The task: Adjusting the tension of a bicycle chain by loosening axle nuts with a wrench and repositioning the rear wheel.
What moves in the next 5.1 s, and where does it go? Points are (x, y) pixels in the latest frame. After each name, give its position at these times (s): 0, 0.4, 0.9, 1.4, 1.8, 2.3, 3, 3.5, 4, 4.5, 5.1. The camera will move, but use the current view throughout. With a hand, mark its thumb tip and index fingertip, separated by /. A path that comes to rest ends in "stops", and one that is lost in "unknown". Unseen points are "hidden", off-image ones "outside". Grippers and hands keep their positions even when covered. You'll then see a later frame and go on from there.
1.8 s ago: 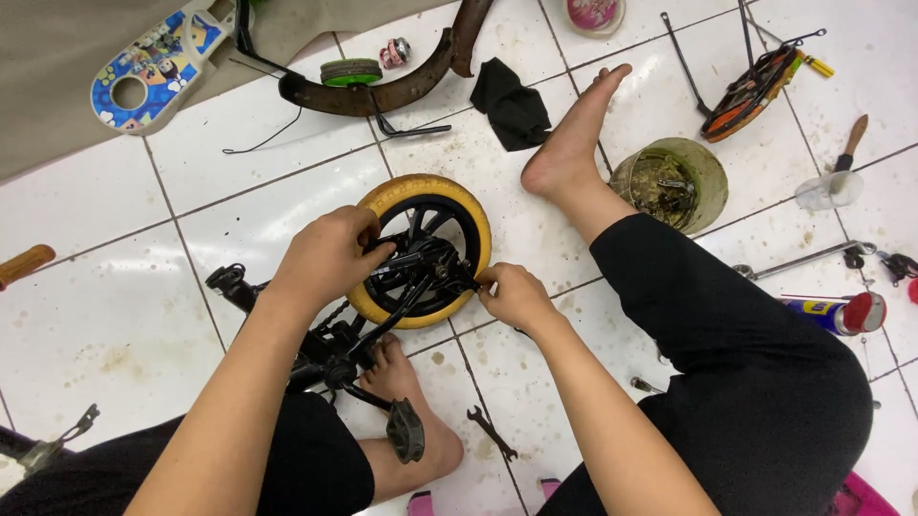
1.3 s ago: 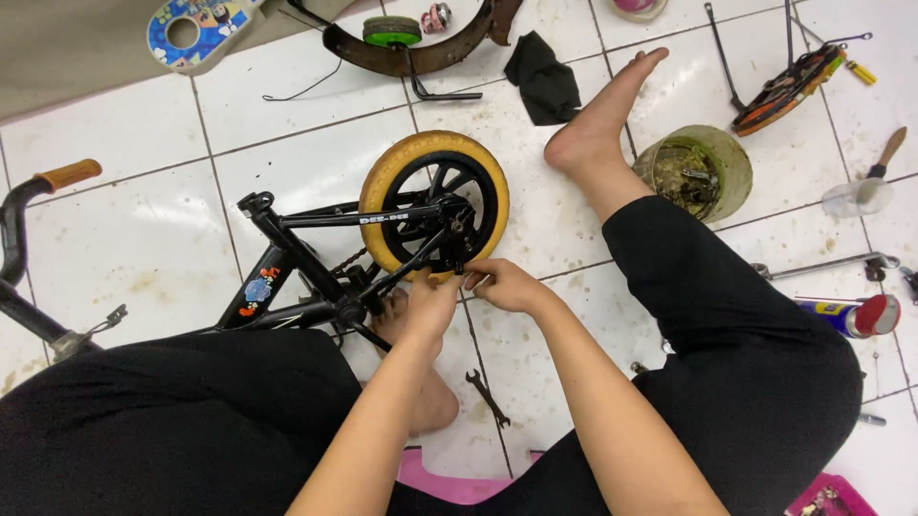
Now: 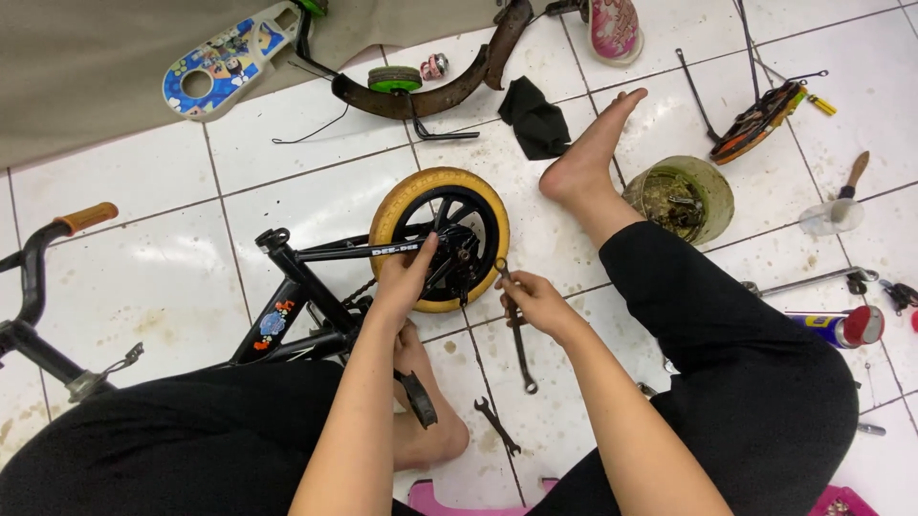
small black bicycle with yellow tire: (330, 298) (326, 293) (322, 294) (320, 296) (327, 288) (317, 285) (325, 277) (327, 274) (330, 291) (327, 298) (321, 298)
long dark ring wrench: (516, 327) (519, 282) (516, 267) (516, 273) (517, 273) (506, 236) (487, 254) (505, 258) (506, 266) (514, 287) (504, 275)
left hand: (439, 237)/(423, 256) (429, 236)/(431, 253) (431, 236)/(432, 251) (431, 236)/(433, 253) (450, 242)/(432, 256) (414, 304)/(398, 239) (437, 281)/(407, 234) (437, 280)/(410, 231) (430, 288)/(419, 262) (434, 292)/(417, 266) (442, 285)/(427, 290)
right hand: (505, 282)/(497, 289) (491, 264)/(485, 279) (484, 257)/(478, 265) (483, 261)/(478, 270) (484, 256)/(478, 271) (490, 240)/(487, 237) (474, 273)/(464, 268) (484, 245)/(484, 226) (480, 248)/(479, 235) (500, 247)/(486, 267) (484, 261)/(474, 268)

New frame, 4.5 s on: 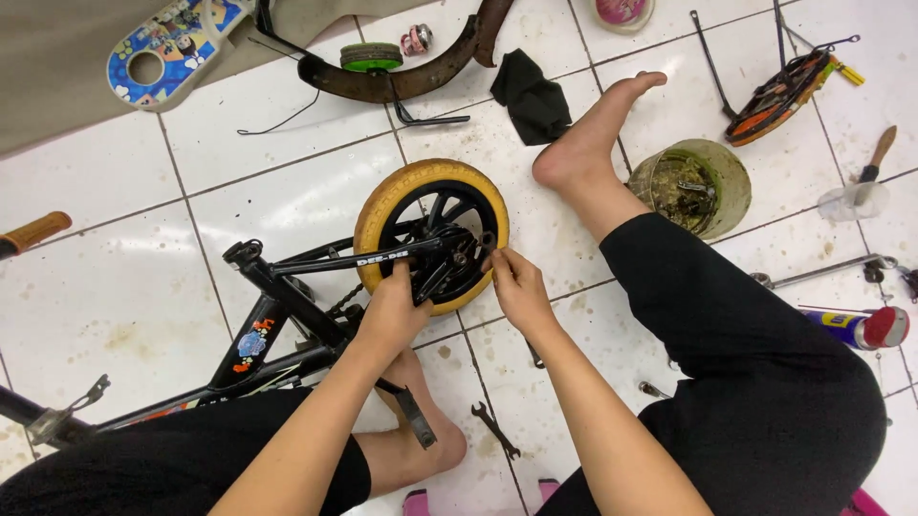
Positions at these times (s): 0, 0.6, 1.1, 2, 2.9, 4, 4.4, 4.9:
long dark ring wrench: (514, 301) (503, 290) (506, 296) (488, 294) (498, 297) (487, 296) (499, 292) (501, 288)
left hand: (428, 301)/(410, 271) (437, 293)/(421, 297) (444, 274)/(418, 277) (448, 291)/(422, 291) (453, 264)/(428, 282) stops
right hand: (499, 252)/(484, 273) (481, 270)/(471, 276) (478, 270)/(469, 288) (468, 269)/(460, 284) (472, 263)/(461, 283) (467, 261)/(456, 286) (471, 259)/(470, 287) (473, 257)/(477, 286)

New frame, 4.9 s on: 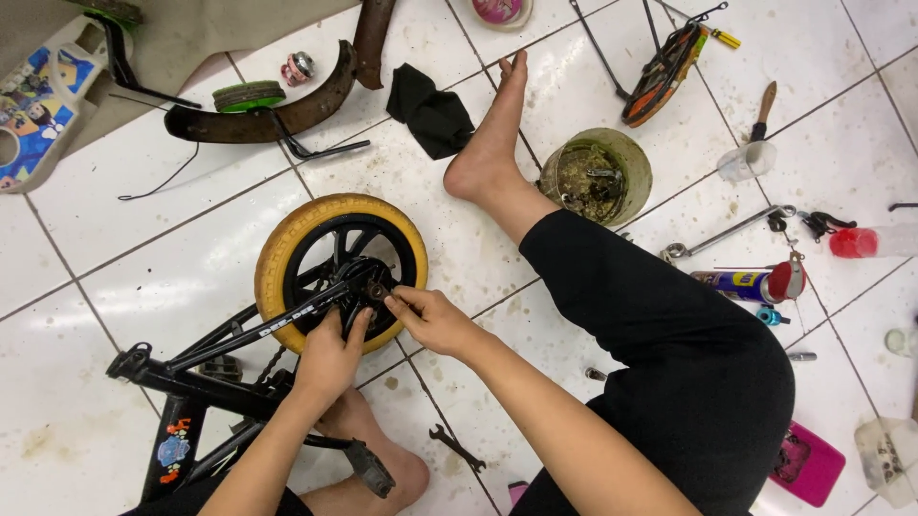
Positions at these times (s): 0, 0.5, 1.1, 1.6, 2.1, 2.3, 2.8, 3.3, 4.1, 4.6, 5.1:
small black bicycle with yellow tire: (222, 391) (219, 387) (215, 388) (213, 391) (214, 393) (211, 394) (209, 391) (212, 395) (208, 392) (204, 396) (203, 398)
long dark ring wrench: (427, 321) (424, 323) (426, 323) (430, 313) (438, 306) (434, 301) (443, 283) (393, 206) (465, 292) (459, 350) (454, 360)
left hand: (370, 306)/(355, 330) (387, 317)/(363, 331) (376, 323)/(362, 328) (375, 312)/(357, 322) (366, 323)/(351, 327) (366, 323)/(351, 327) (365, 324)/(351, 327) (371, 328)/(353, 329) (366, 326)/(344, 331) (359, 332)/(340, 335) (352, 336)/(334, 354)
right hand: (391, 295)/(402, 324) (385, 295)/(395, 331) (385, 299)/(392, 329) (387, 298)/(394, 324) (382, 295)/(401, 322) (378, 295)/(400, 320) (381, 292)/(409, 305) (369, 294)/(398, 273) (442, 345)/(461, 332) (493, 345)/(489, 335) (634, 198)/(658, 172)

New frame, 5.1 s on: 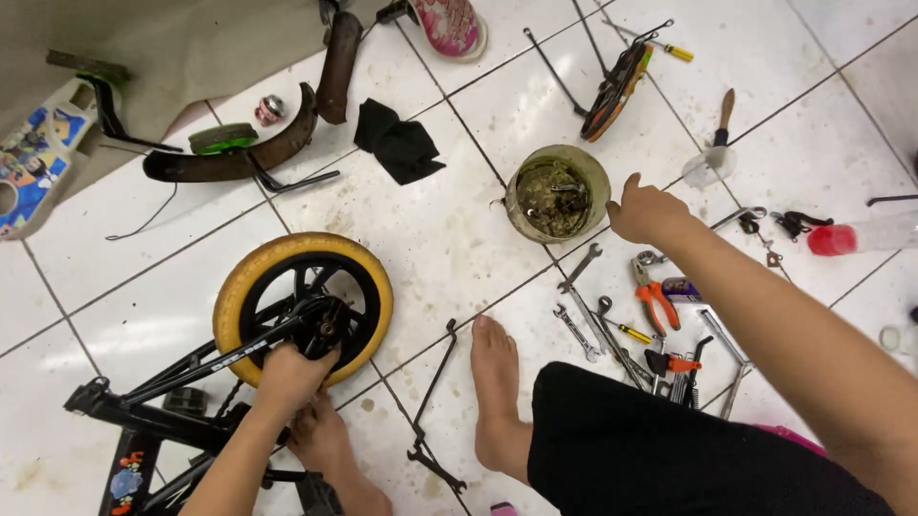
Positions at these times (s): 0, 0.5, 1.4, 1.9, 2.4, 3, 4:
small black bicycle with yellow tire: (179, 427) (198, 393) (193, 412) (174, 416) (175, 422) (176, 417) (186, 412)
small metal axle nut: hidden hidden (488, 234) (437, 297) (368, 326) (335, 314) (419, 314)
left hand: (332, 358)/(315, 376) (328, 357)/(310, 379) (336, 361)/(312, 388) (345, 349)/(313, 371) (338, 337)/(321, 357) (329, 344)/(319, 352) (332, 339)/(320, 343)
right hand: (611, 207)/(635, 180) (545, 229)/(559, 193) (492, 237)/(480, 216) (442, 299)/(438, 288) (365, 327)/(369, 329) (326, 317)/(339, 336) (418, 383)/(416, 383)

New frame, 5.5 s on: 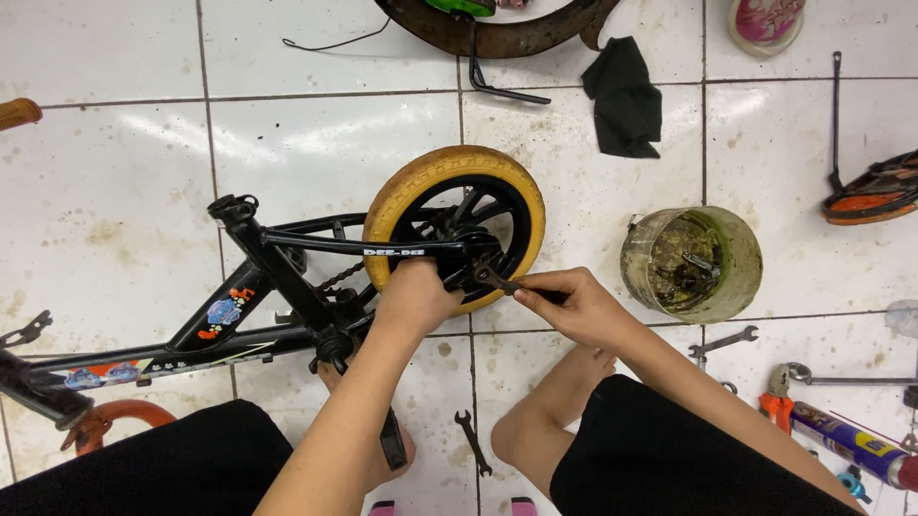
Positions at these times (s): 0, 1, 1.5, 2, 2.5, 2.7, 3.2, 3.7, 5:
long dark ring wrench: (552, 297) (575, 258) (547, 311) (550, 299) (545, 181) (575, 211) (541, 306) (554, 286) (556, 283)
right hand: (521, 298)/(510, 288) (538, 263)/(531, 269) (512, 298)/(505, 313) (517, 291)/(510, 306) (506, 257)/(520, 245) (531, 255)/(539, 252) (512, 293)/(507, 315) (519, 286)/(515, 303) (511, 286)/(509, 289)

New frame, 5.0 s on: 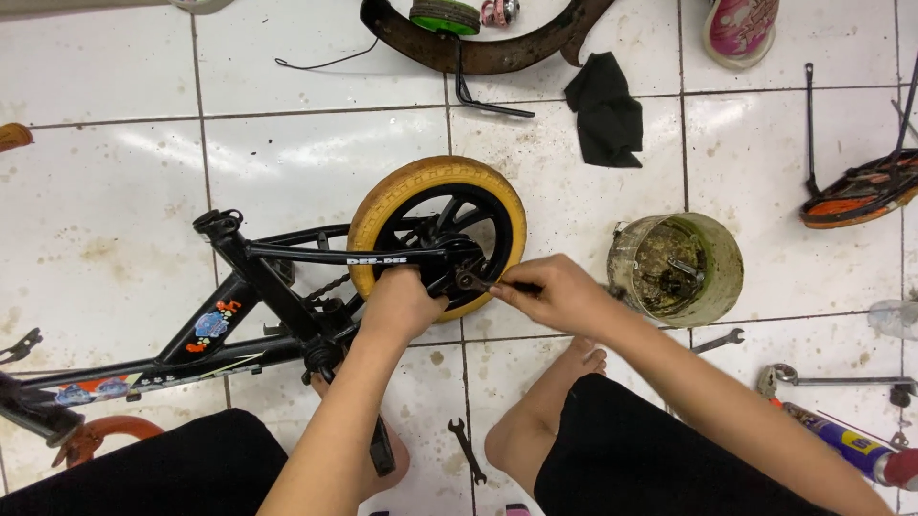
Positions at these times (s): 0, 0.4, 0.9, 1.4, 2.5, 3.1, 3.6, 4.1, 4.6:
long dark ring wrench: (542, 290) (532, 309) (508, 387) stops
small metal axle nut: (543, 316) (543, 316) (543, 316) (543, 316) (543, 316) (545, 321) (469, 289) (461, 277) (465, 271)
small metal axle nut: (465, 278) (461, 277) (464, 277) (457, 277) (629, 263) hidden hidden hidden hidden
right hand: (499, 293)/(499, 296) (492, 349)/(503, 345) (460, 288)/(469, 302) (453, 294)/(471, 277) (616, 273)/(626, 256) (538, 325)/(535, 311) (473, 292)/(473, 274) (470, 277)/(474, 273) (469, 271)/(489, 293)

